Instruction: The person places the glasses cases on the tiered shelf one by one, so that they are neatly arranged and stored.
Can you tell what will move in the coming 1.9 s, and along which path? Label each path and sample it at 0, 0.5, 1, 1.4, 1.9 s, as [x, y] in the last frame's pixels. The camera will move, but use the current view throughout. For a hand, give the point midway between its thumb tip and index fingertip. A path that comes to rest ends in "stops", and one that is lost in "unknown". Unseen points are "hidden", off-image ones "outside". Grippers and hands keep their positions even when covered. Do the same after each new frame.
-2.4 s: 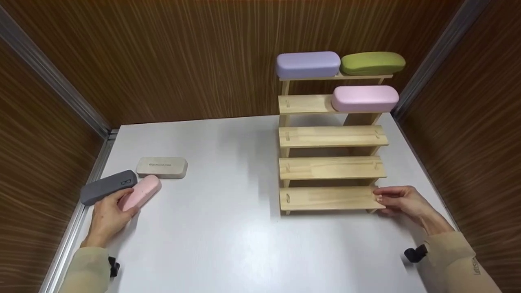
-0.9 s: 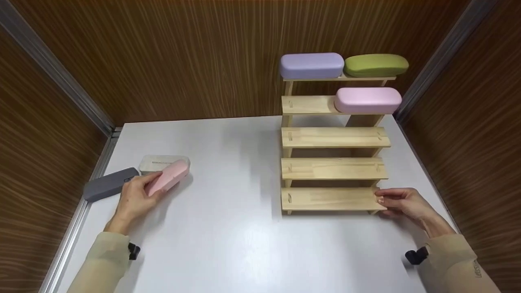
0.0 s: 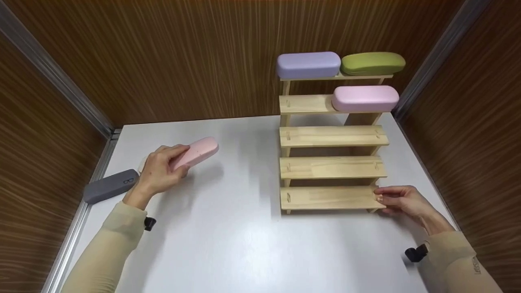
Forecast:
pale peach-pink glasses case: [194, 155] [211, 139] [237, 125] [259, 115] [286, 103]
left hand: [193, 153] [212, 137] [236, 125] [259, 115] [285, 101]

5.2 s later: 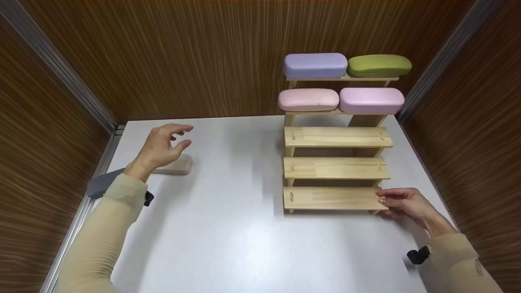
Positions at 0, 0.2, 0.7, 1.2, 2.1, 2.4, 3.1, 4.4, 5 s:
white glasses case with lettering: [168, 164] [168, 164] [168, 164] [168, 164] [176, 162] [176, 162] [183, 158] [228, 153] [259, 150]
left hand: [196, 133] [187, 144] [177, 159] [179, 160] [177, 163] [178, 163] [184, 159] [228, 156] [257, 152]

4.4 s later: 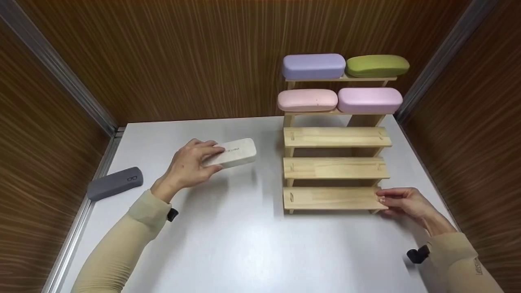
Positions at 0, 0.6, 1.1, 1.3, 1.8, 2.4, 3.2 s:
white glasses case with lettering: [228, 154] [258, 150] [292, 139] [302, 137] [335, 137] [366, 134] [371, 132]
left hand: [228, 157] [256, 152] [289, 140] [300, 138] [334, 137] [365, 134] [370, 132]

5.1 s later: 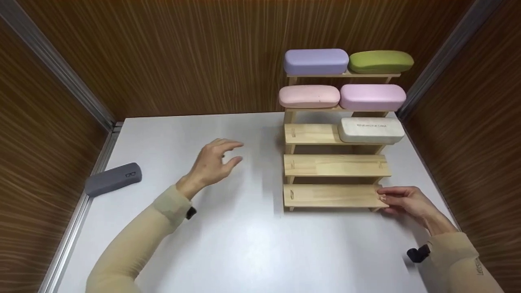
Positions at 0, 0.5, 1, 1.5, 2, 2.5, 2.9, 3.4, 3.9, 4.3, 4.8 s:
dark gray glasses case: [113, 179] [113, 179] [113, 179] [113, 179] [119, 178] [123, 180] [124, 180] [135, 175] [149, 165] [165, 155] [193, 148]
left hand: [247, 149] [191, 156] [140, 160] [127, 173] [124, 178] [125, 182] [126, 181] [135, 176] [149, 165] [164, 157] [191, 150]

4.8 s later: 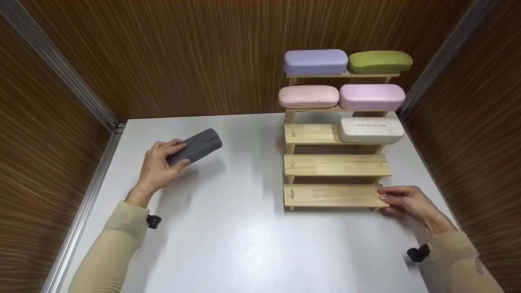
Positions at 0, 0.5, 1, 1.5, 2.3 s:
dark gray glasses case: [194, 148] [224, 145] [262, 136] [298, 132] [310, 130]
left hand: [192, 151] [224, 147] [260, 136] [295, 129] [308, 129]

